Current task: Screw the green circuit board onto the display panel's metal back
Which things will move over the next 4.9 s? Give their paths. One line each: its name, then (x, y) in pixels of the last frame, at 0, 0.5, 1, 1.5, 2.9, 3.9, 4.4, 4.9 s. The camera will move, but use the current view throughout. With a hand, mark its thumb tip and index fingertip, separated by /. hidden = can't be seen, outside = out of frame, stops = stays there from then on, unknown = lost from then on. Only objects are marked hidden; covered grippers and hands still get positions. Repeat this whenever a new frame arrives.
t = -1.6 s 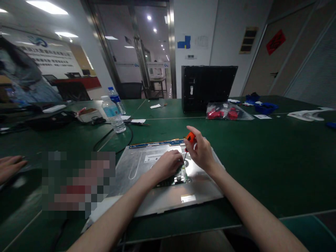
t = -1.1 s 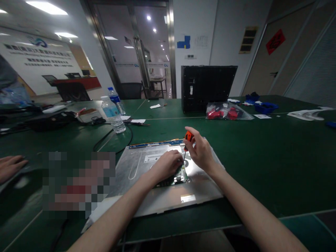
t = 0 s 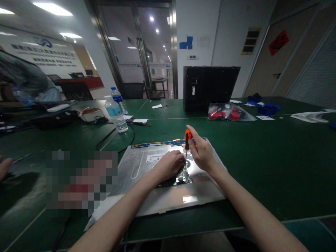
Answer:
right hand: (190, 141)/(186, 126) (184, 143)/(186, 130) (184, 144)/(187, 131) (185, 142)/(189, 131) (183, 145)/(184, 131) (187, 142)/(191, 133) (191, 139)/(189, 129) (189, 141)/(190, 130)

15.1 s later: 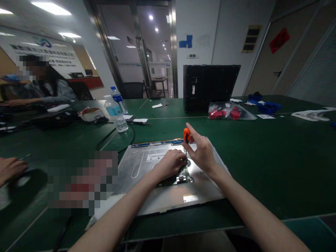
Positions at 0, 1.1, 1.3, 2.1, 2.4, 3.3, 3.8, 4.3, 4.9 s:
orange and black screwdriver: (186, 141) (187, 140) (188, 140) (190, 141) (191, 140) (191, 140) (192, 139) (191, 140) (201, 141)
left hand: (183, 163)/(187, 164) (184, 162)/(187, 163) (184, 162)/(186, 163) (183, 162)/(186, 164) (181, 162)/(185, 162) (160, 158)/(159, 160) (188, 175)/(189, 179) (186, 181)/(190, 183) (183, 182)/(186, 182)
right hand: (185, 142)/(186, 125) (187, 143)/(187, 127) (186, 142)/(188, 127) (186, 142)/(190, 126) (187, 141)/(192, 126) (188, 141)/(192, 126) (189, 140)/(193, 125) (189, 141)/(192, 127) (196, 142)/(200, 128)

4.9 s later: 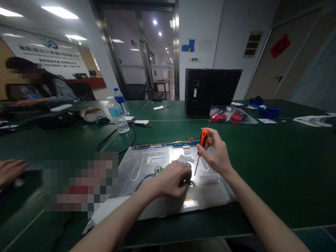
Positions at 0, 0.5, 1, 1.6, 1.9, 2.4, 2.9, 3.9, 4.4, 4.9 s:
orange and black screwdriver: (202, 145) (196, 152) (193, 154) (193, 154) (193, 155) (192, 155) (195, 158) (193, 158) (195, 158) (195, 156)
right hand: (197, 145)/(201, 131) (190, 155)/(194, 140) (189, 158)/(190, 143) (189, 158)/(190, 143) (189, 159)/(190, 143) (187, 159)/(190, 142) (185, 160)/(194, 145) (188, 159)/(189, 147) (189, 158)/(190, 147) (192, 157)/(190, 146)

